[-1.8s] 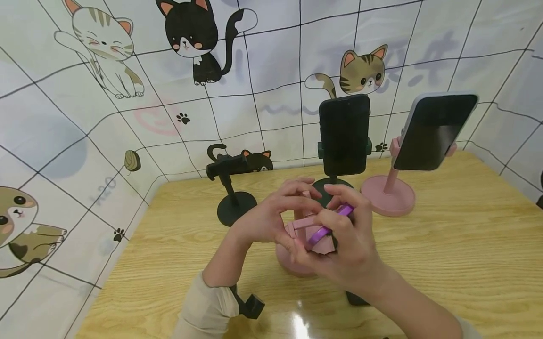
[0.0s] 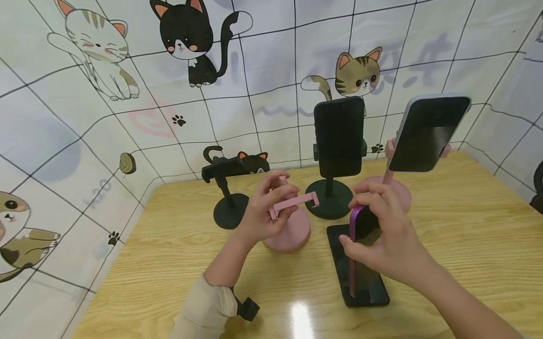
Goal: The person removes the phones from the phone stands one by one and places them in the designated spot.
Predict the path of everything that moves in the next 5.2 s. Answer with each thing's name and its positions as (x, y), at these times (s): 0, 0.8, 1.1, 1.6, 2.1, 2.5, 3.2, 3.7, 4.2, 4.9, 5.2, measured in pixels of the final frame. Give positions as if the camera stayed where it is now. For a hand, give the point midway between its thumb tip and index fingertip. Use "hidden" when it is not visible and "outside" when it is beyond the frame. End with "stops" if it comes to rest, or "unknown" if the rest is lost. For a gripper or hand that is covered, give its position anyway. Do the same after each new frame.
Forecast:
phone with purple edges: (362, 249) (405, 253) (405, 253) (404, 253) (399, 254) stops
pink phone stand: (288, 218) (286, 189) (283, 189) (282, 186) (275, 188) (272, 190) (273, 192) (275, 190) (272, 191) (274, 191) (282, 190)
left hand: (302, 201) (292, 176) (289, 172) (290, 169) (287, 168) (286, 168) (285, 168) stops
right hand: (347, 221) (386, 222) (386, 223) (383, 224) (379, 229) (377, 230) (376, 232) (376, 232) (375, 232) (374, 229) (368, 212)

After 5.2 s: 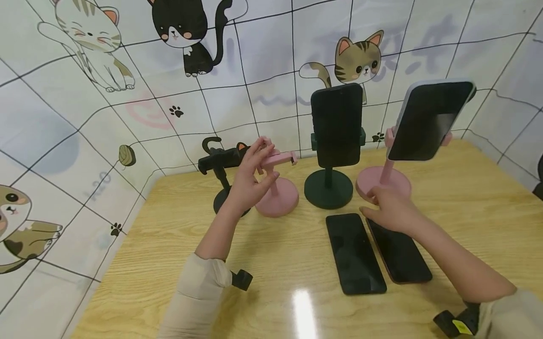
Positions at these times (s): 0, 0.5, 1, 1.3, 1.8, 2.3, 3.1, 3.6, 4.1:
black phone in dark case: (337, 125) (337, 125) (335, 128) (337, 134) (336, 143) (335, 144) (332, 151) (313, 173) (309, 188)
dark green phone stand: (328, 175) (328, 175) (330, 175) (330, 178) (330, 180) (325, 184) (317, 197) (303, 216) (297, 225)
left hand: (279, 159) (303, 138) (323, 138) (326, 144) (325, 156) (323, 155) (313, 166) (297, 191) (294, 203)
right hand: (367, 203) (360, 140) (360, 135) (360, 144) (359, 153) (357, 153) (353, 162) (334, 184) (326, 195)

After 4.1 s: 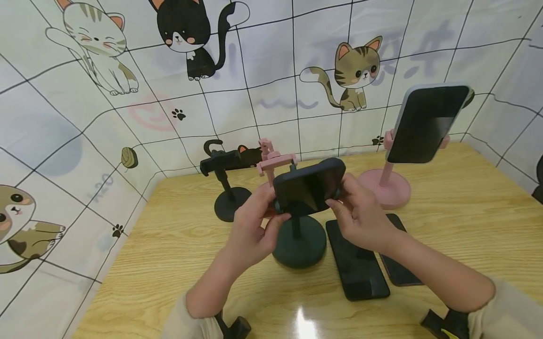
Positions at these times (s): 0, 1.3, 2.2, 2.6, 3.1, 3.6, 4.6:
black phone in dark case: (309, 188) (316, 206) (310, 205) (307, 205) (305, 204) (305, 198) (306, 193)
dark green phone stand: (298, 225) (299, 233) (297, 243) stops
left hand: (294, 203) (295, 221) (313, 212) (311, 211) (314, 215) stops
right hand: (326, 196) (333, 211) (293, 201) (297, 195) (294, 193) (290, 190) (292, 186)

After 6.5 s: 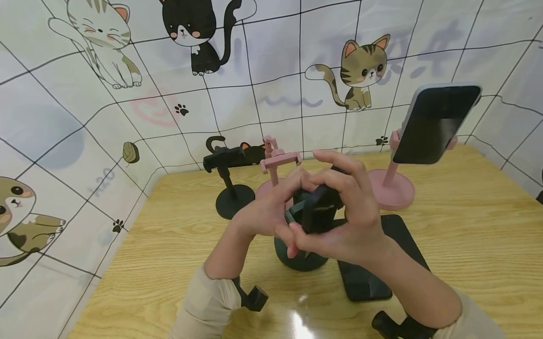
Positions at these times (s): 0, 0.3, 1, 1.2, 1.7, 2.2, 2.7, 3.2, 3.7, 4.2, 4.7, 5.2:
black phone in dark case: (322, 205) (330, 210) (355, 229) (363, 227) (395, 230) (442, 242) (458, 249) (454, 245) (451, 247) stops
dark green phone stand: (300, 234) (304, 228) (313, 222) (315, 221) (319, 214) (341, 179) (342, 172) (339, 168) stops
left hand: (308, 224) (313, 220) (321, 201) (320, 202) (325, 201) (338, 168) (351, 154) (356, 148) (352, 141) (349, 138) (346, 139) (338, 143)
right hand: (307, 201) (311, 209) (339, 240) (340, 228) (365, 212) (414, 216) (427, 221) (426, 220) (422, 222) (420, 223) stops

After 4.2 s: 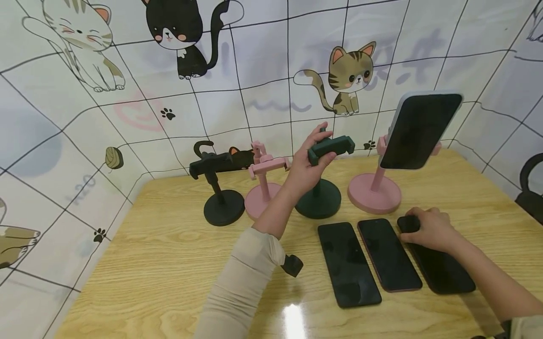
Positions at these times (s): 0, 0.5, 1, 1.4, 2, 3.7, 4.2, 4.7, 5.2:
phone in light blue case: (420, 131) (420, 131) (420, 131) (420, 131) (421, 131) (413, 170) (390, 187) (350, 201) (323, 210)
pink phone stand: (378, 177) (378, 177) (378, 177) (378, 177) (385, 181) (380, 189) (356, 207) (321, 225) (300, 237)
left hand: (337, 143) (334, 144) (327, 148) (334, 169) (387, 152) (376, 176) (350, 195) (316, 211) (296, 220)
right hand: (407, 226) (406, 228) (406, 230) (410, 209) (431, 139) unknown

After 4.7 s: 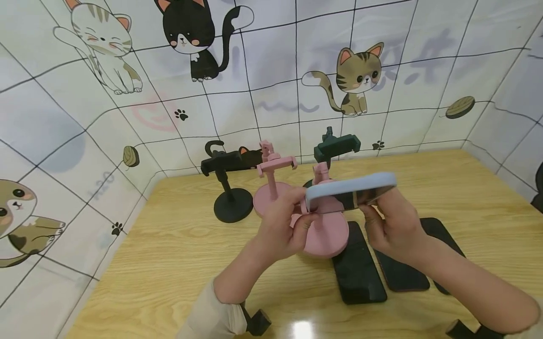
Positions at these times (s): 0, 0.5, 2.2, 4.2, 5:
phone in light blue case: (350, 193) (326, 201) hidden hidden (318, 248)
pink phone stand: (323, 218) (303, 229) (298, 239) (292, 235) (293, 236)
left hand: (319, 205) (301, 214) (311, 217) (304, 229) (307, 202)

